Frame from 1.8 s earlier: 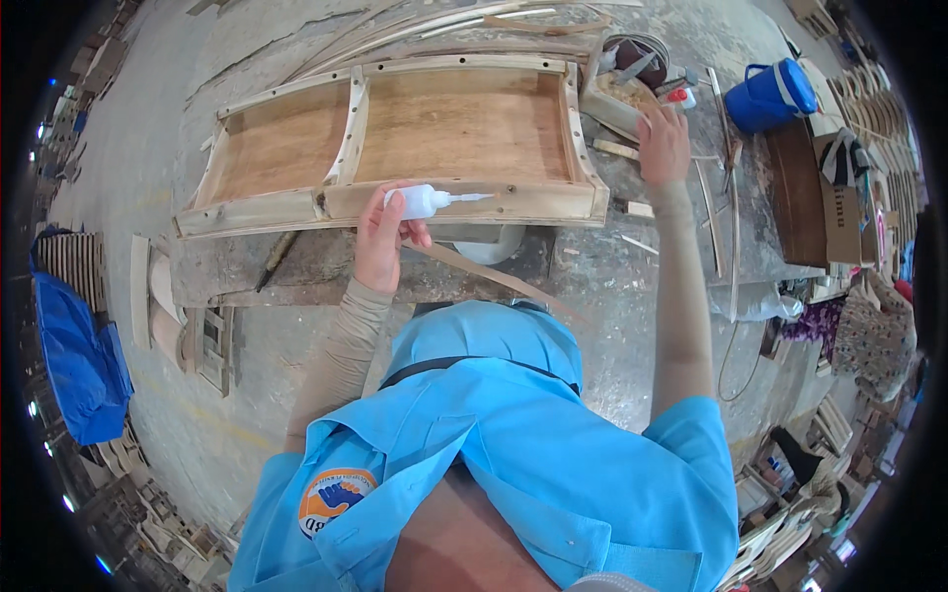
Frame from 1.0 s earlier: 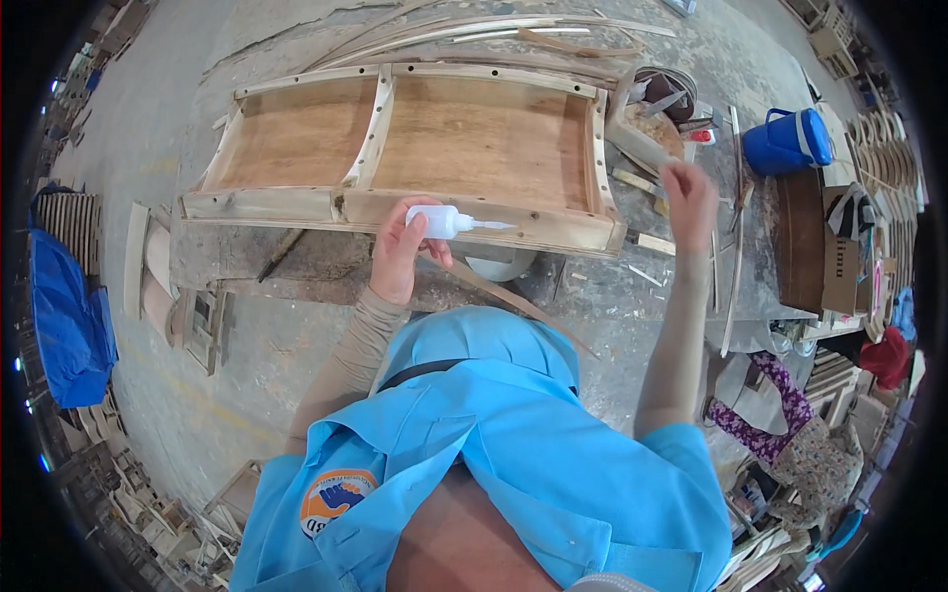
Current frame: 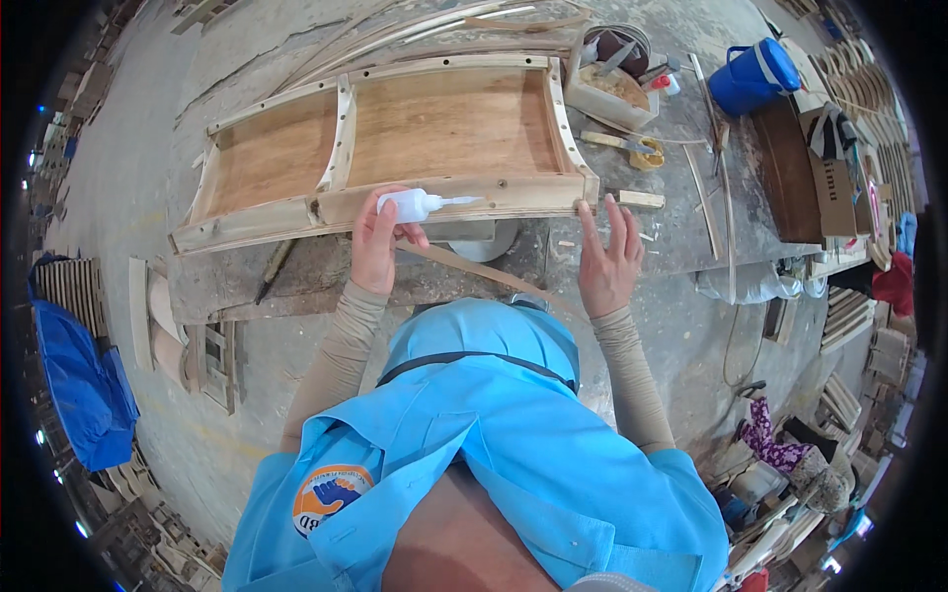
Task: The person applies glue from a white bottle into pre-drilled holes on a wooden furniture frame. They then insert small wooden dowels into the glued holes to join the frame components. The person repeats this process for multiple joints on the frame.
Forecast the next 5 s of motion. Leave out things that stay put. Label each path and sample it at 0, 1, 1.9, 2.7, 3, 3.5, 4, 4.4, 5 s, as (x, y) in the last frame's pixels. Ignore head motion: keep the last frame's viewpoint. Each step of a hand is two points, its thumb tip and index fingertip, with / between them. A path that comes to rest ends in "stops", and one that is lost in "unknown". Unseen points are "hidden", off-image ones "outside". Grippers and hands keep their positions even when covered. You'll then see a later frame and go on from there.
white glue bottle with long nozzle: (409, 206) (407, 207) (406, 207) (406, 206) (407, 205) (422, 198) (492, 175) (515, 165) (514, 163)
left hand: (389, 199)/(409, 191) (387, 200)/(408, 191) (385, 201)/(406, 192) (386, 200)/(407, 190) (387, 201)/(408, 191) (404, 189)/(424, 181) (484, 163)/(494, 162) (516, 156)/(515, 151) (517, 160)/(511, 150)
right hand: (596, 242)/(583, 205) (592, 243)/(582, 195) (583, 246)/(575, 207) (595, 225)/(587, 205) (606, 225)/(597, 198) (605, 252)/(595, 209) (626, 248)/(628, 217) (612, 248)/(617, 228) (609, 249)/(614, 225)

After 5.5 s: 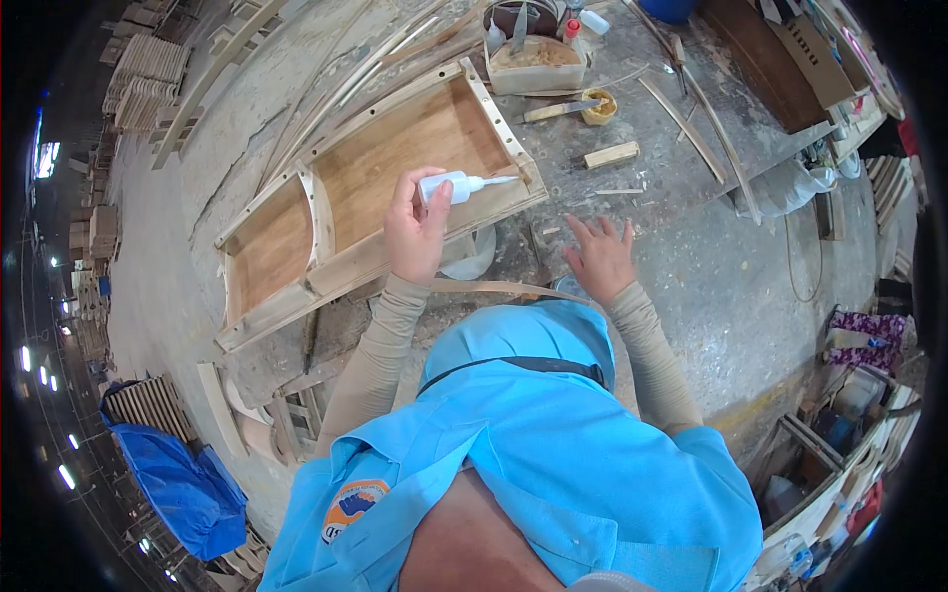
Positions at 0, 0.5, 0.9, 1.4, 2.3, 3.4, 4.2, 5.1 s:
white glue bottle with long nozzle: (449, 188) (458, 199) (455, 195) (453, 208) (476, 197) (410, 242) stops
left hand: (447, 185)/(442, 177) (454, 197)/(449, 189) (453, 192)/(448, 182) (452, 205)/(446, 196) (478, 197)/(470, 188) (382, 234)/(409, 227) stops
right hand: (570, 252)/(572, 217) (562, 254)/(565, 217) (561, 254)/(564, 217) (561, 252)/(563, 219) (560, 255)/(562, 221) (545, 56)/(547, 55) (553, 50)/(558, 51) (534, 162)/(535, 157)

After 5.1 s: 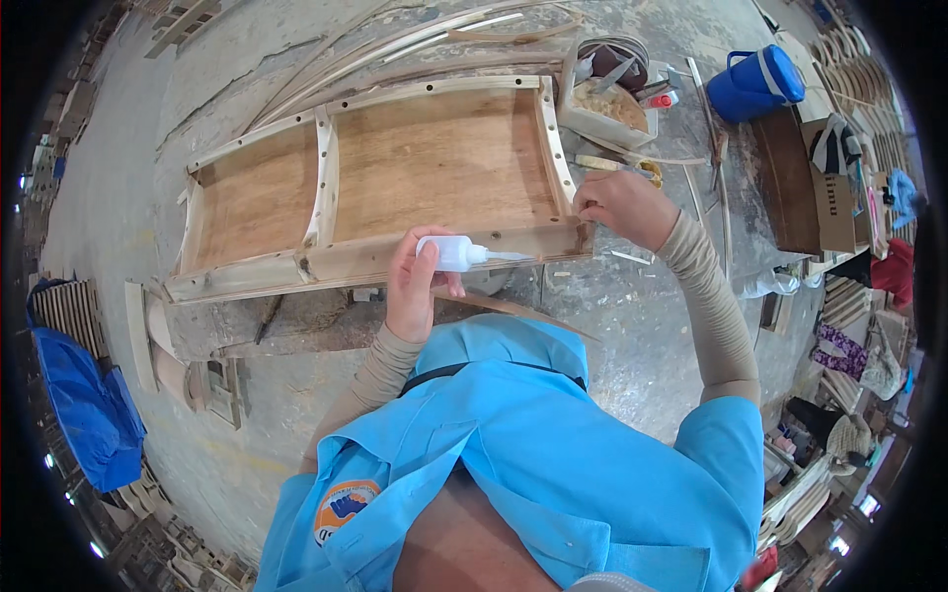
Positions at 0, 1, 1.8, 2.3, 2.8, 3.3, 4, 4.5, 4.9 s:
white glue bottle with long nozzle: (449, 253) (428, 245) (429, 246) (431, 251) (445, 261) (450, 264) stops
left hand: (428, 240)/(449, 235) (400, 231)/(426, 228) (401, 235)/(426, 228) (400, 237)/(425, 232) (423, 250)/(442, 243) (433, 252)/(447, 247) stops
right hand: (587, 216)/(587, 211) (562, 237)/(568, 236) (565, 237)/(568, 228) (614, 172)/(609, 116) (650, 96)/(644, 77) (628, 104)/(625, 102) (605, 183)/(604, 177) (587, 218)/(586, 215) (605, 241)/(590, 223)

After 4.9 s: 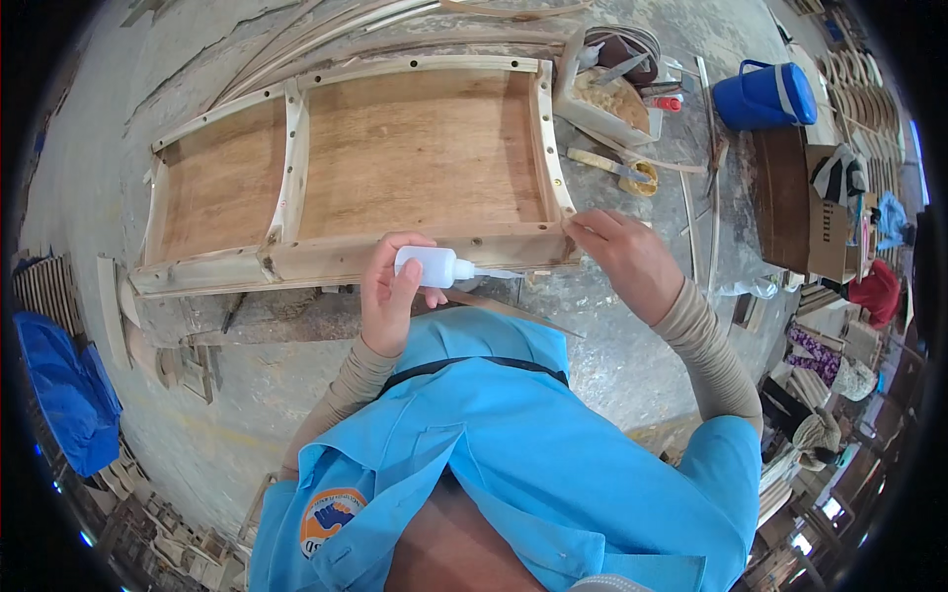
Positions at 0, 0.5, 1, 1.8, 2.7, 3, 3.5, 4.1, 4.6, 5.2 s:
white glue bottle with long nozzle: (431, 266) (431, 263) (407, 232) (479, 186) (503, 186) (506, 191) (504, 188) (506, 186) (502, 190) (471, 209)
left hand: (415, 258)/(429, 245) (411, 252)/(428, 240) (384, 219)/(406, 209) (475, 175)/(476, 168) (507, 175)/(500, 170) (511, 180)/(503, 173) (510, 178)/(503, 171) (512, 178)/(503, 169) (510, 185)/(501, 175) (461, 196)/(468, 191)
right hand: (595, 252)/(581, 230) (605, 249)/(584, 222) (606, 246)/(577, 221) (549, 289)/(618, 206) (550, 278)/(610, 200) stops

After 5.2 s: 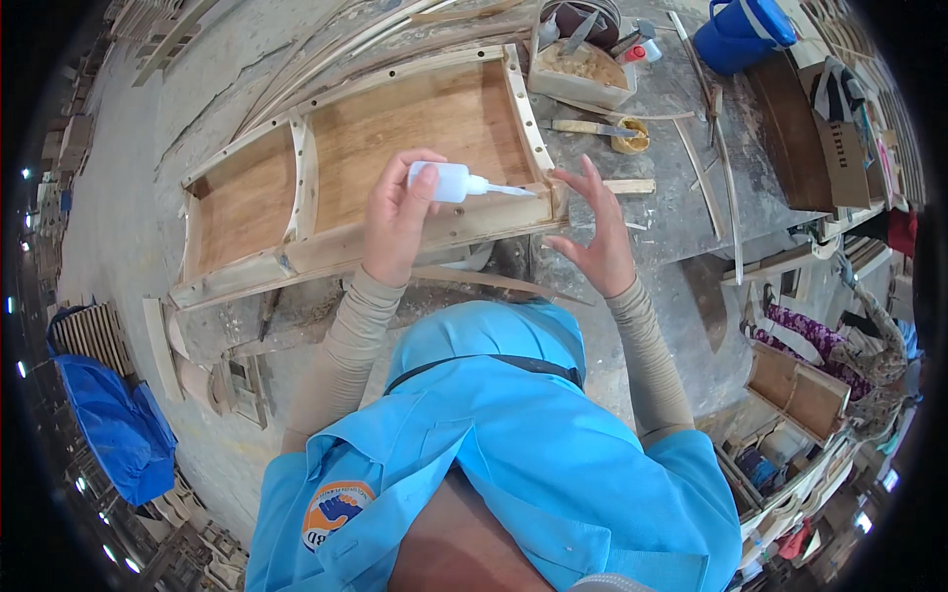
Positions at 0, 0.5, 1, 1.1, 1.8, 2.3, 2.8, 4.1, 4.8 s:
white glue bottle with long nozzle: (444, 182) (319, 248) (304, 267) (304, 270) (283, 341) (283, 308) (282, 312) (298, 309) (305, 295)
left hand: (430, 170)/(441, 167) (285, 247)/(313, 229) (272, 271)/(296, 252) (272, 273)/(295, 255) (257, 348)/(274, 325) (255, 314)/(274, 297) (253, 312)/(273, 292) (270, 304)/(292, 293) (278, 290)/(300, 280)
right hand: (547, 243)/(587, 156) (559, 229)/(583, 176) (579, 202)/(592, 158) (601, 164)/(605, 128) (605, 52)/(609, 53) (619, 153)/(618, 153) (556, 222)/(559, 219) (513, 255)/(534, 219) (535, 260)/(541, 217)

